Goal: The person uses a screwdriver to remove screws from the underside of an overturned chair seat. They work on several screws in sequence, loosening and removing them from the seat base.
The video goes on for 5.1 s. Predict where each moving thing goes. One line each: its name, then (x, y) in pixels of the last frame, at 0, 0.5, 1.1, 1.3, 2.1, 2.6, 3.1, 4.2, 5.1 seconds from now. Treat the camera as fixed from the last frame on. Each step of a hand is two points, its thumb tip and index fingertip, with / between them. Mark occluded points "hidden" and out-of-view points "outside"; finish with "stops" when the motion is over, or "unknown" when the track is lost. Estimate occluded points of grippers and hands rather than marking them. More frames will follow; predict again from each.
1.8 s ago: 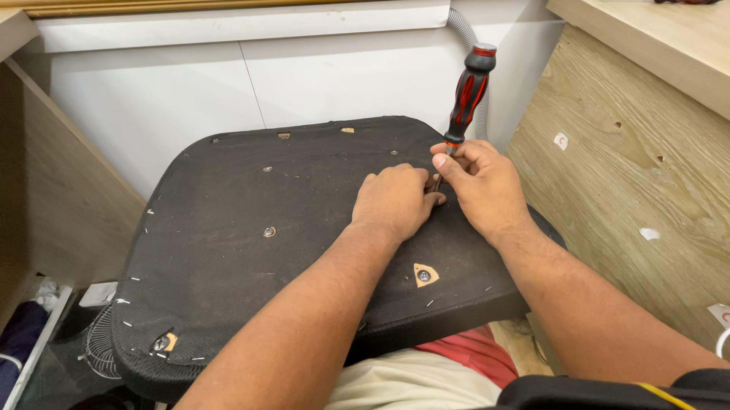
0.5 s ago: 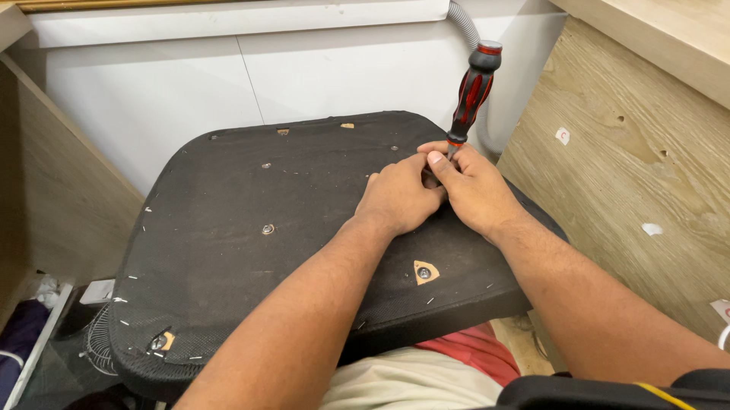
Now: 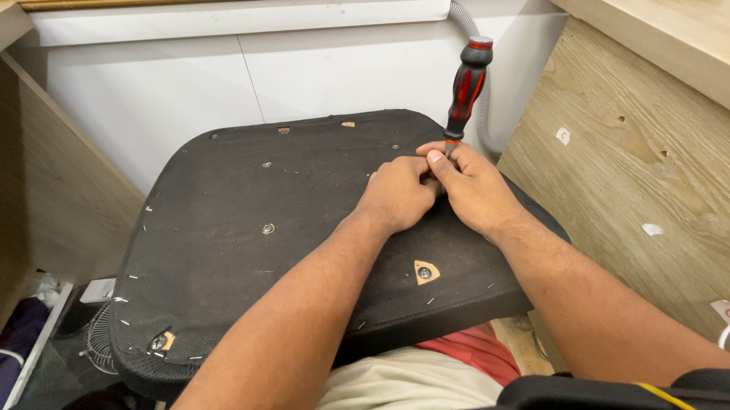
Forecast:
red and black screwdriver: (460, 115) (443, 116) (444, 116) (456, 114) (449, 114) (427, 117) (443, 113) (444, 115) (476, 127)
left hand: (438, 182)/(436, 185) (441, 183)/(432, 178) (445, 184)/(439, 181) (445, 185)/(433, 182) (440, 186)/(436, 181) (441, 184)/(437, 178) (441, 189)/(425, 181) (437, 185)/(420, 178) (442, 190)/(425, 191)

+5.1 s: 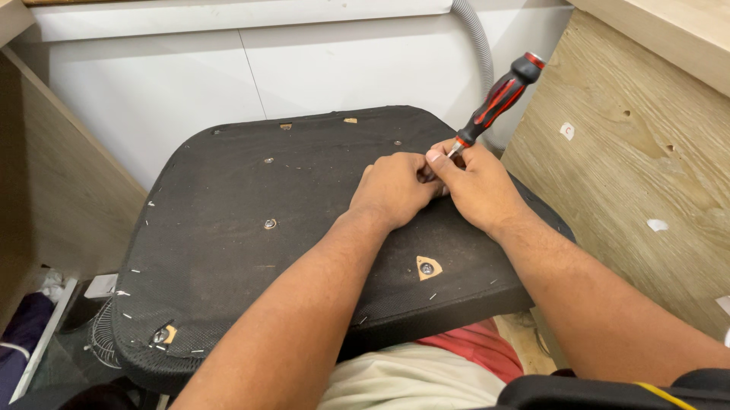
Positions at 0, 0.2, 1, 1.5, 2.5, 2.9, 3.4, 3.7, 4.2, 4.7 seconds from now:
red and black screwdriver: (479, 123) (497, 112) (479, 113) (474, 112) (451, 108) (460, 112) (470, 113) (487, 128) (453, 112) (460, 109)
left hand: (445, 187)/(428, 187) (447, 194)/(433, 190) (434, 187)/(431, 189) (427, 186)/(426, 192) (442, 191)/(428, 195) (439, 194)/(426, 197) (447, 185)/(439, 183) stops
right hand: (432, 154)/(428, 165) (456, 133)/(451, 158) (447, 138)/(447, 166) (441, 151)/(441, 154) (436, 160)/(434, 165) (433, 160)/(436, 172) (442, 152)/(437, 159) (435, 157)/(437, 165) stops

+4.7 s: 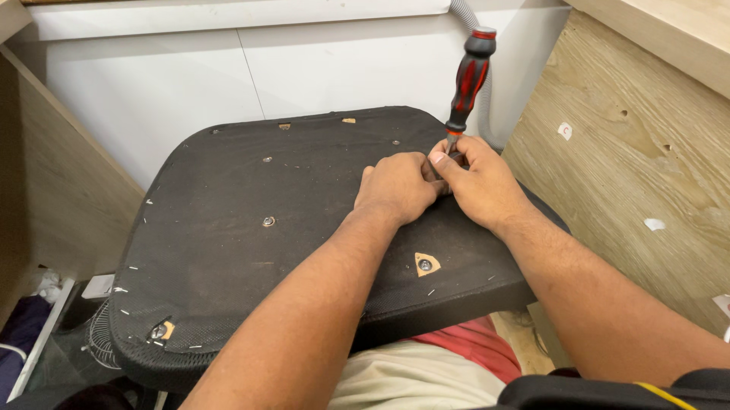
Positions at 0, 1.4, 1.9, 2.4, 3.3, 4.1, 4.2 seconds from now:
red and black screwdriver: (461, 108) (466, 108) (471, 109) (486, 134) (507, 150) stops
left hand: (445, 188)/(428, 192) (442, 179)/(435, 175) (446, 180)/(436, 158) (444, 179)/(437, 164) (441, 193)/(444, 176) (438, 195)/(440, 193) (441, 192)/(441, 194)
right hand: (435, 155)/(437, 160) (434, 154)/(435, 162) (436, 151)/(435, 160) (432, 154)/(429, 167) (467, 135)/(459, 168) (469, 128)/(458, 159) (476, 126)/(463, 156)

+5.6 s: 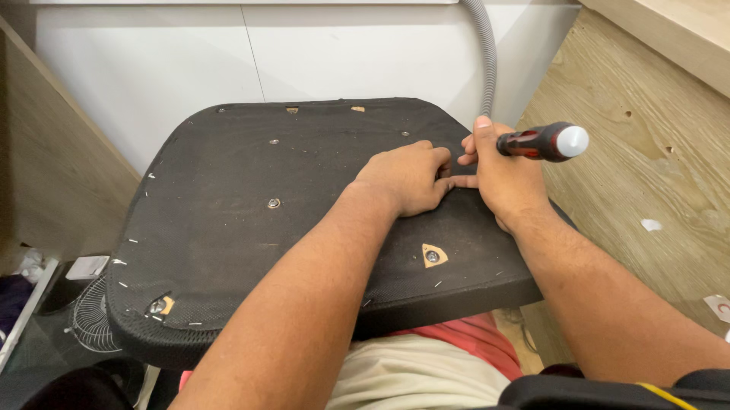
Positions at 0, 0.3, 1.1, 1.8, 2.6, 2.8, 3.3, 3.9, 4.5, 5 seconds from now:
red and black screwdriver: (516, 143) (512, 145) (537, 138) (535, 139) (536, 144) (534, 143) (530, 145) (445, 134) (394, 116) (361, 97)
small silver screw: hidden hidden hidden hidden hidden (454, 181) (409, 181) (353, 180) (337, 191) (323, 201)
left hand: (451, 182)/(439, 181) (445, 183)/(430, 172) (456, 185)/(430, 167) (453, 188)/(442, 191) (458, 178)/(434, 196) (456, 186)/(442, 185) (445, 157)/(429, 155) (354, 188)/(344, 183) (313, 180)/(314, 181) (340, 202)/(326, 203)
right hand: (481, 123)/(467, 151) (473, 123)/(461, 148) (478, 117)/(469, 150) (491, 118)/(478, 147) (494, 121)/(479, 151) (493, 121)/(478, 148) (489, 121)/(474, 149) (389, 137)/(383, 169) (338, 123)/(333, 160) (326, 121)/(342, 140)

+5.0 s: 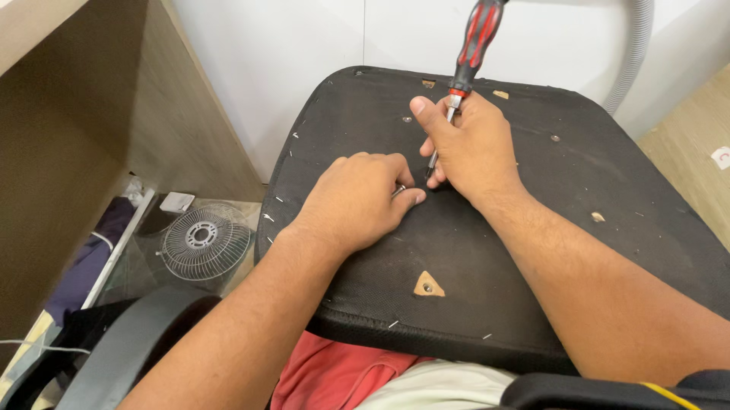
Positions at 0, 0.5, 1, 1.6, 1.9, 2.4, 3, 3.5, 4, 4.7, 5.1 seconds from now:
red and black screwdriver: (463, 77) (464, 80) (448, 90) (430, 91) (430, 93) (438, 89) (425, 92) (431, 90) (431, 88) (463, 111) (461, 93)
small silver screw: (399, 189) (406, 174) hidden hidden hidden hidden hidden hidden hidden hidden hidden
left hand: (418, 194)/(402, 191) (418, 187)/(409, 175) (408, 191)/(395, 185) (414, 189)/(395, 191) (409, 184)/(396, 183) (410, 188)/(397, 184) (411, 180)/(411, 173) (421, 181)/(402, 175) (417, 179)/(415, 165) (426, 182)/(405, 169) (422, 180)/(402, 173)
right hand: (417, 103)/(431, 124) (445, 103)/(442, 119) (421, 127)/(422, 135) (414, 130)/(414, 144) (412, 127)/(410, 148) (415, 127)/(408, 140) (411, 126)/(400, 134) (409, 134)/(398, 131) (409, 138)/(399, 132) (408, 136)/(395, 132) (410, 130)/(403, 133)

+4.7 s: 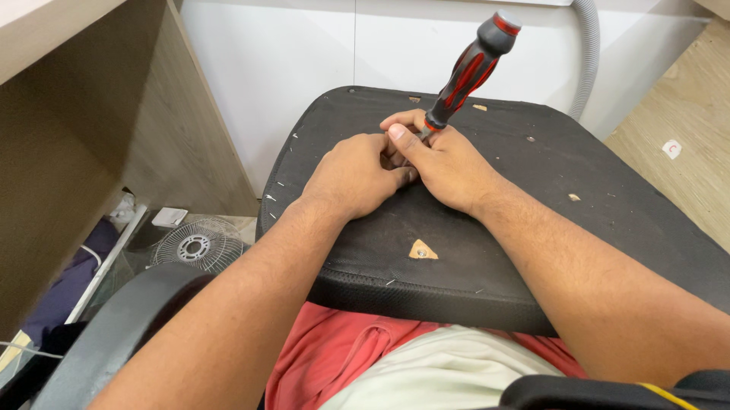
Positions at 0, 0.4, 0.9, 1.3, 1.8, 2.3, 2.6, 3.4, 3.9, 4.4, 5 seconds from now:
red and black screwdriver: (445, 106) (442, 90) (424, 80) (410, 79) (413, 79) (406, 83) (412, 81) (409, 106) (422, 95) (420, 88) (422, 88)
left hand: (415, 172)/(395, 163) (410, 172)/(392, 167) (403, 163)/(394, 161) (402, 160)/(389, 160) (400, 168)/(381, 166) (401, 176)/(379, 172) (395, 172)/(382, 174) (405, 187)/(389, 179) (396, 184)/(391, 172) (393, 185)/(380, 184) (395, 179)/(378, 181)
right hand: (396, 129)/(384, 129) (398, 124)/(392, 130) (391, 132)/(386, 143) (391, 128)/(381, 135) (394, 123)/(385, 129) (388, 130)/(385, 144) (390, 129)/(389, 141) (393, 152)/(390, 164) (397, 141)/(399, 158) (393, 140)/(395, 155) (389, 143)/(391, 157)

